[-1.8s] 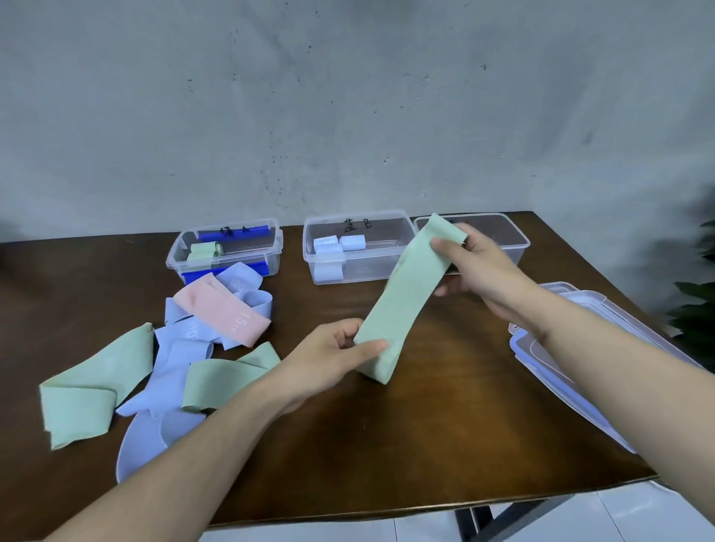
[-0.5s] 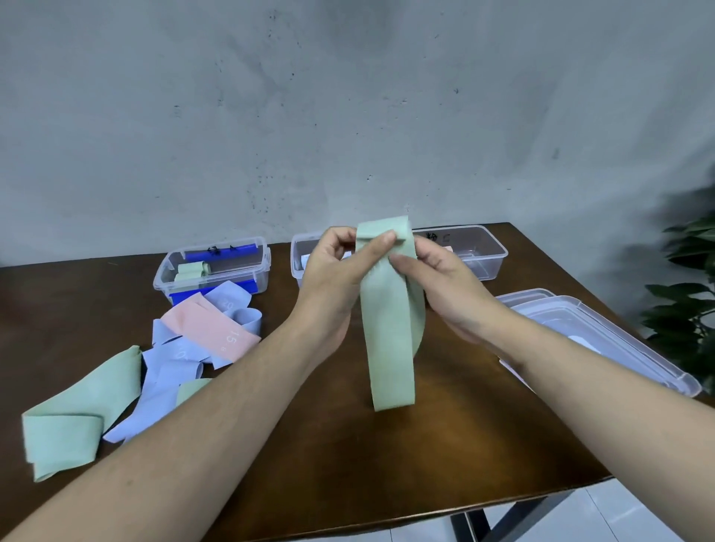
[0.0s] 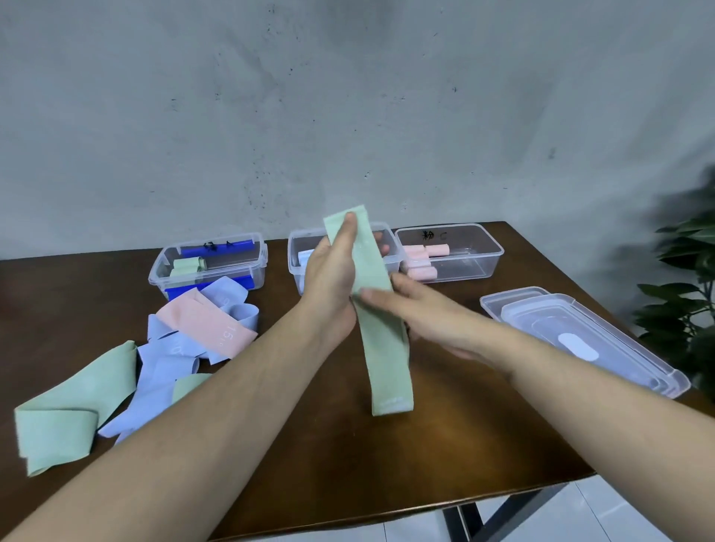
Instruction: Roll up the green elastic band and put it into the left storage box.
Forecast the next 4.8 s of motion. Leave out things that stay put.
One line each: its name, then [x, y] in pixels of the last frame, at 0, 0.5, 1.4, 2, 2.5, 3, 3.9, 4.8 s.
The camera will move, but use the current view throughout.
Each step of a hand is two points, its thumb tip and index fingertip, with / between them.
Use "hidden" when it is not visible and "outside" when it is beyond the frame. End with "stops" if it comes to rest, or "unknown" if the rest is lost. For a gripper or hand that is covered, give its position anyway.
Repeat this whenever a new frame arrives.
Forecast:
green elastic band: [378, 307] [387, 336] [401, 372] [400, 369] [399, 364] [399, 368] [398, 365] [397, 361]
left hand: [354, 216]/[370, 230] [355, 256]/[361, 260] [378, 338]/[386, 335] [396, 457]/[401, 449] [396, 448]/[402, 446] [402, 454]/[407, 449] [399, 446]/[401, 436] [395, 433]/[396, 425]
right hand: [360, 289]/[354, 287] [387, 344]/[377, 334] [419, 397]/[411, 381] [420, 455]/[407, 444] [421, 448]/[410, 438] [420, 456]/[409, 443] [421, 448]/[409, 434] [416, 437]/[411, 423]

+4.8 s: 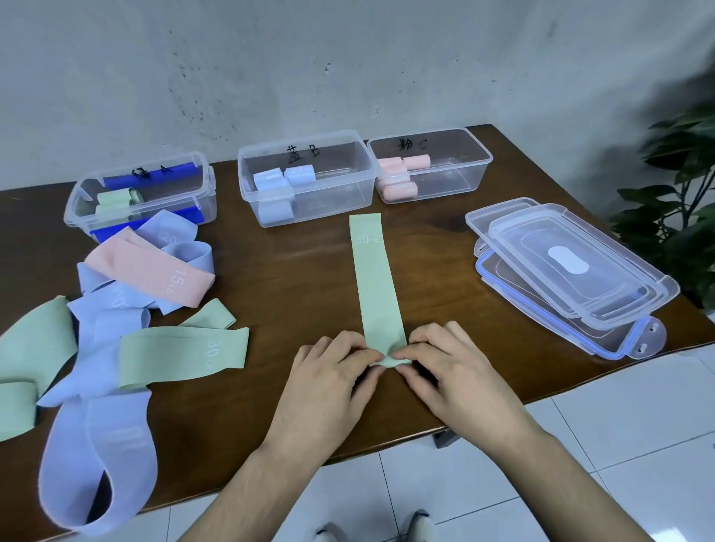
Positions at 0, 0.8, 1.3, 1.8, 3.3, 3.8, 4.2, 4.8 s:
green elastic band: [377, 291] [377, 283] [378, 281] [383, 307] [382, 297] [382, 307] [383, 315] [382, 313]
left hand: [378, 366]/[379, 357] [371, 355]/[379, 342] [378, 349]/[379, 336] [380, 390]/[380, 376] [376, 367]/[380, 350] [376, 375]/[381, 361] [382, 387]/[389, 370] [380, 371]/[388, 354]
right hand: [401, 368]/[395, 354] [399, 351]/[392, 340] [400, 350]/[388, 334] [405, 382]/[392, 367] [398, 366]/[386, 337] [402, 372]/[389, 356] [405, 378]/[391, 364] [405, 380]/[392, 362]

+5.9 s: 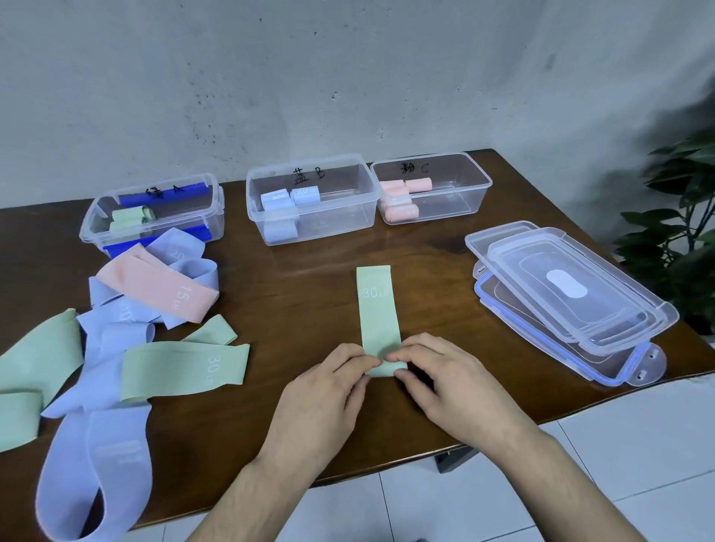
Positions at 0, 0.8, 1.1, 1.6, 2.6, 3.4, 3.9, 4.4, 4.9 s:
green elastic band: [380, 324] [379, 319] [380, 338] [383, 354] [381, 345] [381, 338] [381, 333] [380, 330] [381, 328]
left hand: [370, 382]/[379, 365] [374, 366]/[377, 346] [379, 389]/[383, 373] [384, 402]/[390, 380] [381, 389]/[383, 374] [380, 370]/[384, 348] [377, 370]/[382, 349] [376, 353]/[382, 324] [376, 346]/[380, 321]
right hand: [397, 374]/[385, 354] [390, 365]/[378, 335] [397, 388]/[385, 367] [405, 409]/[393, 387] [400, 386]/[387, 361] [397, 370]/[382, 339] [396, 360]/[381, 335] [394, 354]/[381, 328] [392, 347]/[380, 317]

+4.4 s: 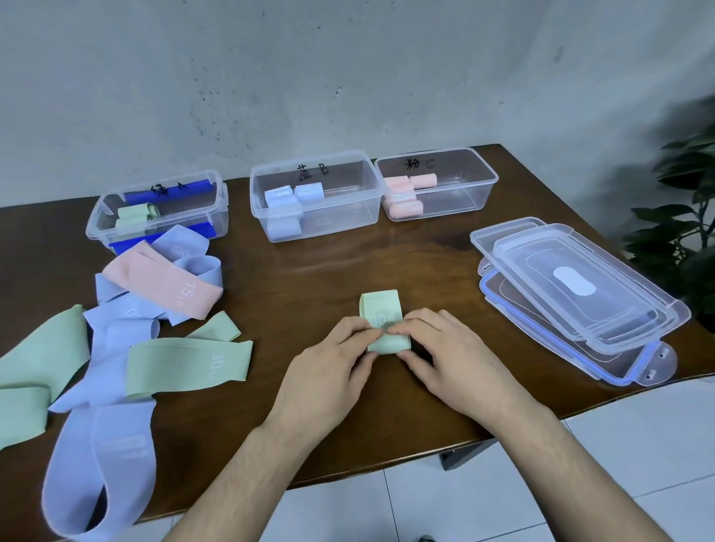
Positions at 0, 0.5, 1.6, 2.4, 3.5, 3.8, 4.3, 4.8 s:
green elastic band: [383, 327] [385, 325] [391, 374] [388, 361] [397, 317] [397, 317] [416, 309] [372, 276]
left hand: [379, 350]/[385, 322] [379, 343]/[384, 318] [387, 399]/[390, 372] [382, 378]/[384, 351] [379, 325]/[358, 298] [402, 312]/[406, 312] [432, 314]/[428, 304] [382, 280]/[379, 282]
right hand: [398, 352]/[384, 326] [396, 345]/[384, 315] [405, 392]/[391, 368] [400, 369]/[386, 342] [401, 339]/[405, 310] [398, 342]/[408, 319] [415, 339]/[396, 282] [364, 301]/[363, 259]

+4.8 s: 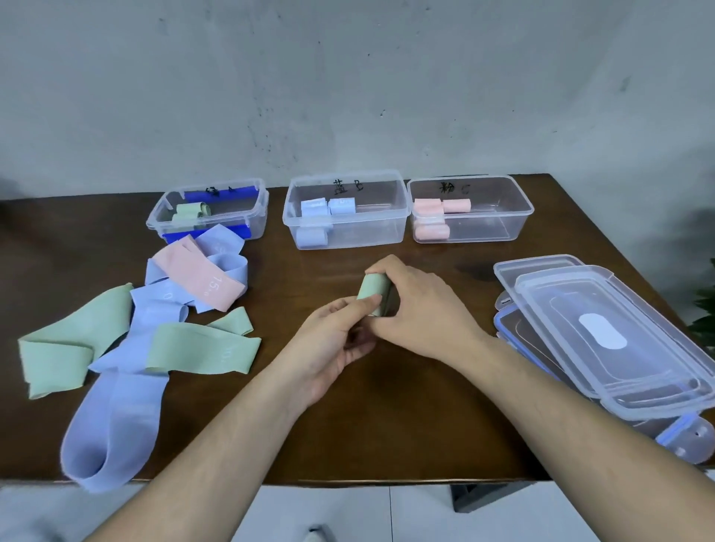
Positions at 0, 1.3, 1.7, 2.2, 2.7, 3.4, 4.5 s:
green elastic band: [373, 293] [205, 196] [223, 210] [225, 210] [222, 210] stops
left hand: [380, 298]/[381, 300] [185, 193]/[186, 186] [170, 186]/[188, 188] [182, 208]/[195, 205] [184, 209]/[195, 205] [185, 196]/[198, 197] [206, 348]/[218, 325]
right hand: [361, 316]/[368, 275] [198, 200]/[198, 187] [215, 209]/[217, 201] [217, 205]/[222, 197] [210, 205]/[217, 193] [202, 194]/[209, 183] [242, 295]/[243, 296]

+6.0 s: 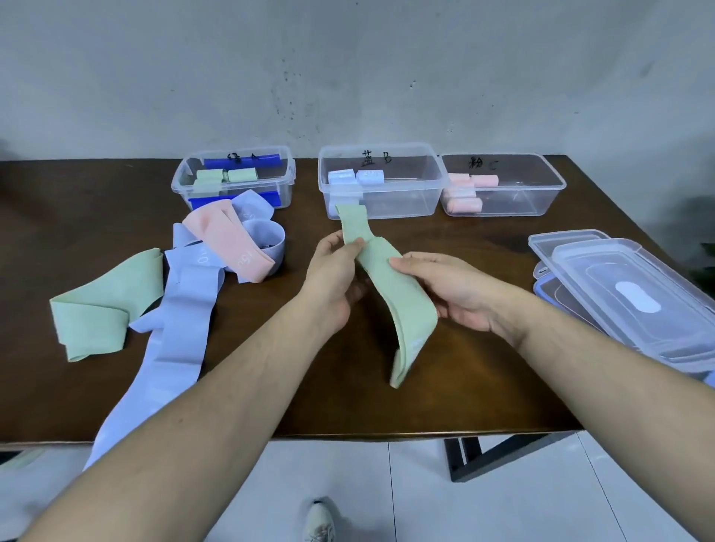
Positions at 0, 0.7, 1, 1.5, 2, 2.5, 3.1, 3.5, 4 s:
green elastic band: [397, 293] [383, 304] [388, 313] [381, 311] [379, 306] [381, 309] [378, 308] stops
left hand: [361, 245]/[357, 236] [373, 304]/[376, 283] [375, 328]/[383, 313] [419, 420]/[411, 381] [405, 413]/[401, 403] [399, 414]/[400, 402] [393, 408]/[396, 401] [392, 407]/[396, 394] [388, 387]/[390, 382]
right hand: [391, 262]/[382, 274] [384, 318]/[392, 281] [388, 328]/[394, 287] [429, 409]/[408, 377] [427, 411]/[414, 398] [424, 417]/[415, 407] [421, 415]/[410, 402] [420, 403]/[413, 397] [417, 395]/[407, 385]

